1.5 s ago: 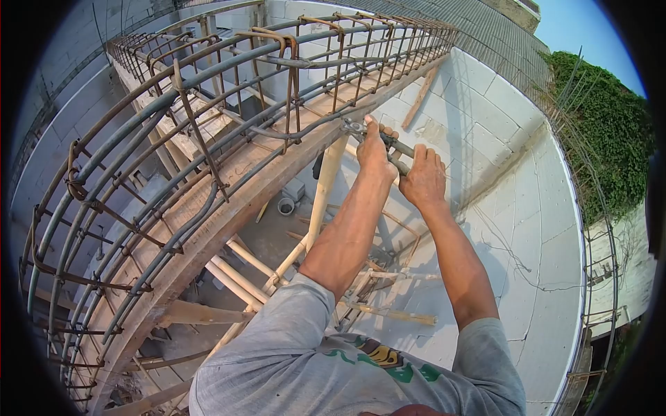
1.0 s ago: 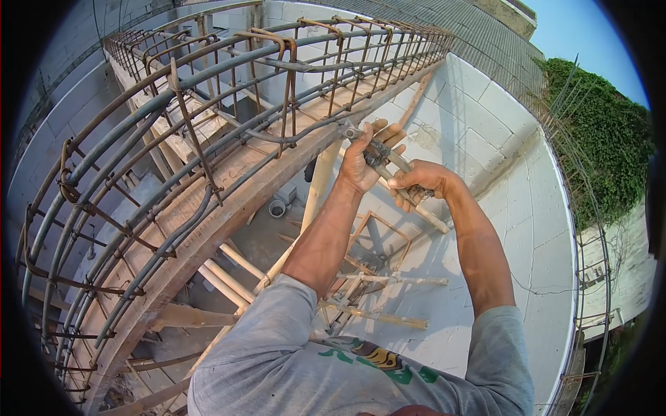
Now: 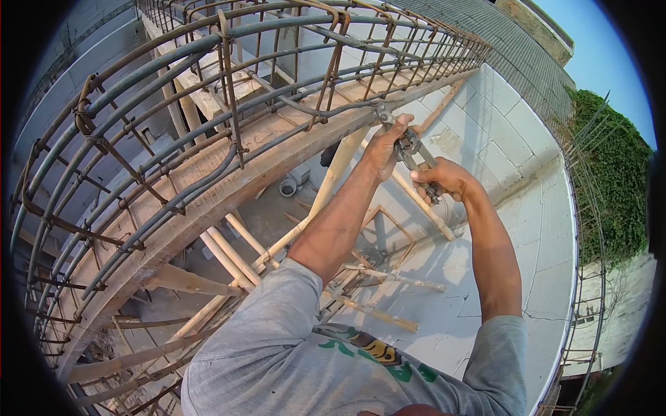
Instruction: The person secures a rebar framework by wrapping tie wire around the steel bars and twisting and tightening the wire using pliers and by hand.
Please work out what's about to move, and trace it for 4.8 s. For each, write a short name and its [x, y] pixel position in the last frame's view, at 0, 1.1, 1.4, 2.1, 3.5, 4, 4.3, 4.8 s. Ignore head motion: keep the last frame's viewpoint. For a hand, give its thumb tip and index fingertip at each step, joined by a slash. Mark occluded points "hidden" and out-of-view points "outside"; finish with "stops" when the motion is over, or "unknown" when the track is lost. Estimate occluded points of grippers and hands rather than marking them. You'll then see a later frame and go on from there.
metal cutting pliers: [408, 148] [417, 134] [424, 129] [416, 120] [337, 218] [379, 159] [414, 127] [119, 9]
thin piece of tie wire: hidden hidden hidden hidden [313, 218] [246, 237] [244, 253] [235, 277]
left hand: [402, 117]/[410, 122] [413, 110]/[416, 126] [414, 100]/[423, 126] [419, 116]/[413, 106] [325, 216]/[321, 221] [260, 224]/[257, 224] [253, 245]/[248, 240] [243, 271]/[237, 265]
right hand: [412, 175]/[420, 182] [432, 164]/[451, 131] [442, 138]/[459, 114] [443, 143]/[441, 124] [336, 243]/[333, 233] [370, 205]/[372, 176] [430, 108]/[394, 78] unknown

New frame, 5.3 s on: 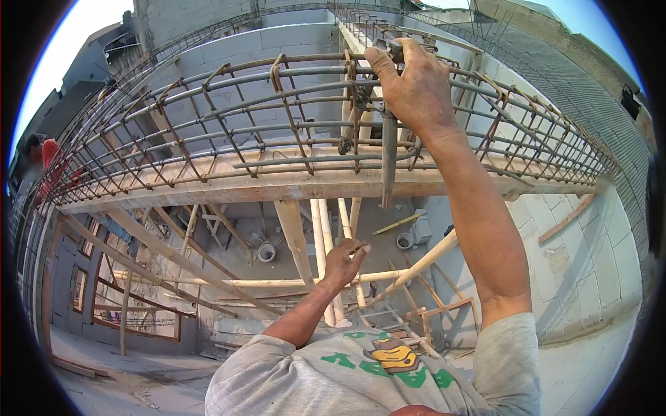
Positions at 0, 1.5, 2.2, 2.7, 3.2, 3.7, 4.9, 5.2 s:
thin piece of tie wire: [355, 251] [526, 180] [529, 176] [524, 186] [517, 217] [510, 224] [528, 190] [521, 189]
left hand: [369, 248]/[366, 246] [521, 190]/[523, 169] [519, 182]/[523, 169] [524, 182]/[522, 172] [530, 214]/[521, 209] [521, 208]/[518, 215] [537, 178]/[528, 171] [519, 162]/[515, 159]
right hand: [367, 56]/[396, 52] [529, 181]/[524, 185] [533, 176]/[530, 184] [528, 194]/[520, 213] [514, 215]/[505, 226] [509, 234]/[506, 234] [525, 200]/[523, 191] [524, 194]/[520, 187]

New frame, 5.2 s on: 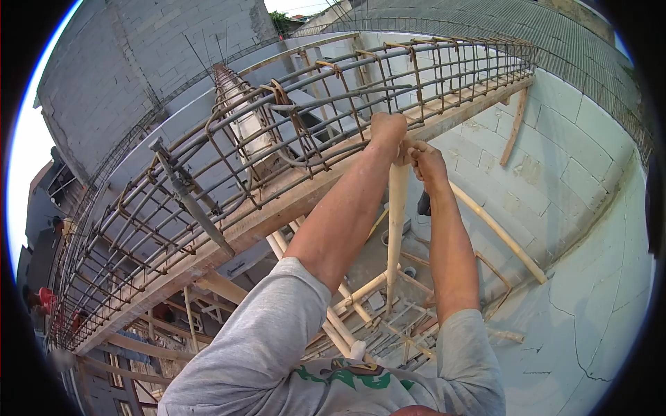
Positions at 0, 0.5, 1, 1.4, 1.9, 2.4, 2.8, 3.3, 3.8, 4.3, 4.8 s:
thin piece of tie wire: [407, 146] [407, 132] [409, 133] [402, 134] [399, 133] [401, 134] [405, 134] [406, 137] [407, 137] [411, 141] [401, 147]
left hand: [389, 121]/[387, 120] [392, 117]/[385, 117] [393, 126]/[388, 118] [398, 139]/[386, 121] [391, 136]/[384, 130] [391, 132]/[385, 130] [398, 131]/[393, 129] [406, 142]/[401, 138] [410, 151]/[406, 146] [413, 157]/[403, 137] [392, 162]/[398, 154]
right hand: [410, 148]/[402, 144] [409, 144]/[403, 144] [408, 146]/[412, 148] [405, 138]/[405, 140] [408, 141]/[405, 146] [413, 143]/[414, 144] [409, 143]/[408, 148] [412, 128]/[410, 145] [410, 122]/[412, 139] [406, 124]/[409, 136] [408, 130]/[404, 137]

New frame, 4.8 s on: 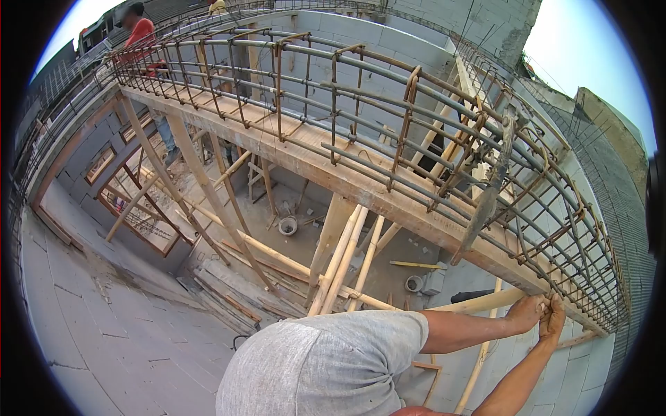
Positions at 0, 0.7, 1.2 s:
thin piece of tie wire: [547, 301] [554, 288] [547, 298]
left hand: [541, 307]/[545, 305] [557, 308]/[556, 307] [549, 321]/[550, 322]

